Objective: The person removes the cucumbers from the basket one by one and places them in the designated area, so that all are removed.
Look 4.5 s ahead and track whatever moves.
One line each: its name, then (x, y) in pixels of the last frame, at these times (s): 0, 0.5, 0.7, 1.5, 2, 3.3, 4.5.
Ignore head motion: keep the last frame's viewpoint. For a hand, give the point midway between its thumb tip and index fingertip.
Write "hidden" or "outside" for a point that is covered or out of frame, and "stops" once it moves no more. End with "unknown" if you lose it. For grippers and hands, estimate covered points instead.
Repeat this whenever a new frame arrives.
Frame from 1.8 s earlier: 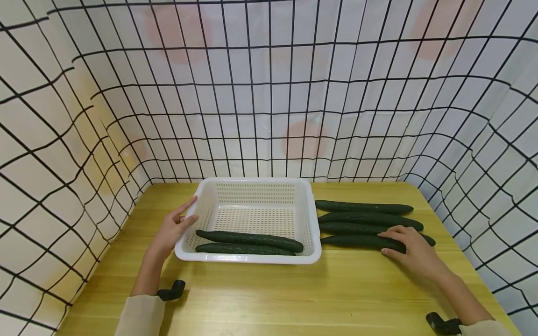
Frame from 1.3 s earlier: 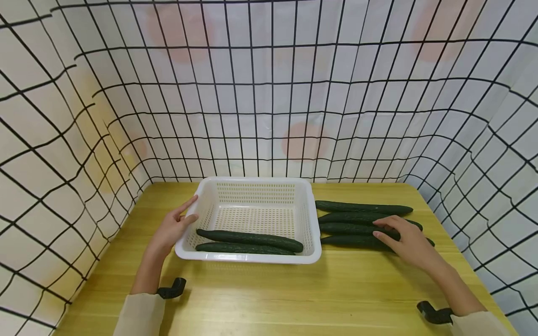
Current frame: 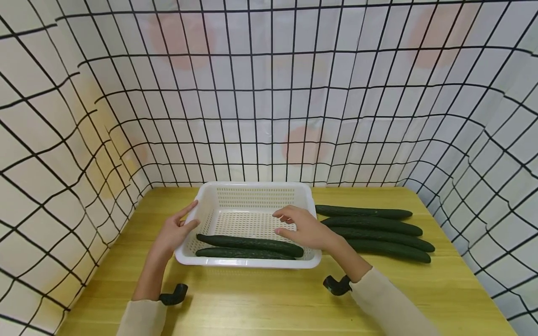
dark green cucumber: (251, 243) (251, 243) (251, 243) (250, 237) (250, 235) (288, 213) (373, 232)
right hand: (277, 223) (267, 232) (267, 236) (266, 239) (259, 235) (306, 213) (391, 232)

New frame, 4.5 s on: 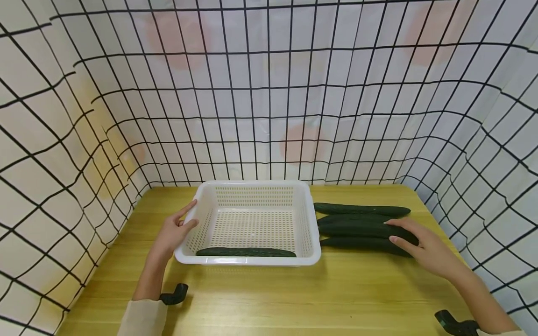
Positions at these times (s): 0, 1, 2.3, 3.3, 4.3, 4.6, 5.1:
dark green cucumber: (372, 230) (379, 253) (379, 259) stops
right hand: (389, 229) (379, 252) (346, 227) (280, 228) (262, 242) (266, 251) (269, 254)

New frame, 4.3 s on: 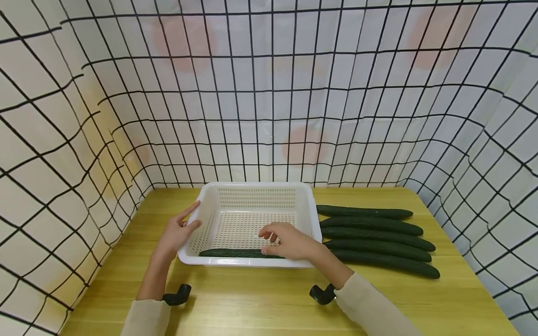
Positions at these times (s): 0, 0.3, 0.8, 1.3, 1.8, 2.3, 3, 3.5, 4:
dark green cucumber: (249, 253) (249, 253) (251, 254) (257, 248) (257, 237) (265, 224) (309, 223) (345, 230) (371, 244)
right hand: (264, 243) (269, 252) (272, 255) (266, 248) (266, 235) (279, 224) (323, 224) (359, 230) (384, 245)

